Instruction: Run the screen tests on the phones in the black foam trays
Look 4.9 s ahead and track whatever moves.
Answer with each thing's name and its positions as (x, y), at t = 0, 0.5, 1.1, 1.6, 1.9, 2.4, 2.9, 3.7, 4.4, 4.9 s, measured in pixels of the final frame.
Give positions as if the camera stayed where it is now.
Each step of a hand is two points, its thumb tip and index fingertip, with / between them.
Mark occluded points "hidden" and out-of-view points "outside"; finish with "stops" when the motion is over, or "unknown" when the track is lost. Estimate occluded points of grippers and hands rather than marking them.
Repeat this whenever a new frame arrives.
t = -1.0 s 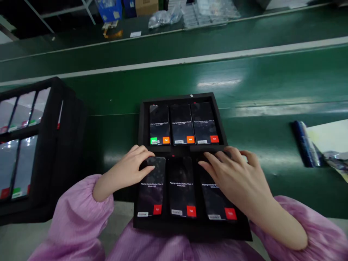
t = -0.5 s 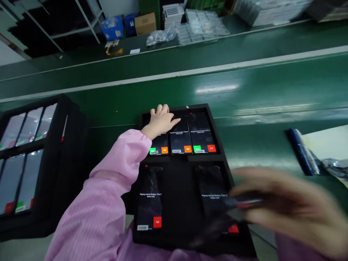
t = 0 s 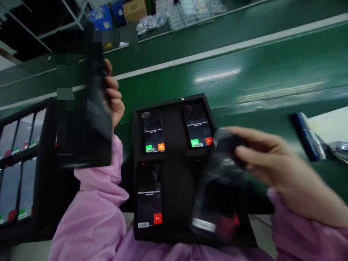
black smartphone with barcode sticker: (200, 204) (185, 196) (182, 195) stops
black smartphone with barcode sticker: (98, 102) (176, 128) stops
left hand: (108, 74)/(122, 68) (174, 111)/(171, 105) (144, 157)/(146, 149) (149, 165)/(147, 171) (143, 167)/(141, 169) (136, 182)/(141, 177) (142, 237)/(146, 219) (175, 200)/(175, 187) (144, 191)/(146, 178) (142, 189)/(146, 178)

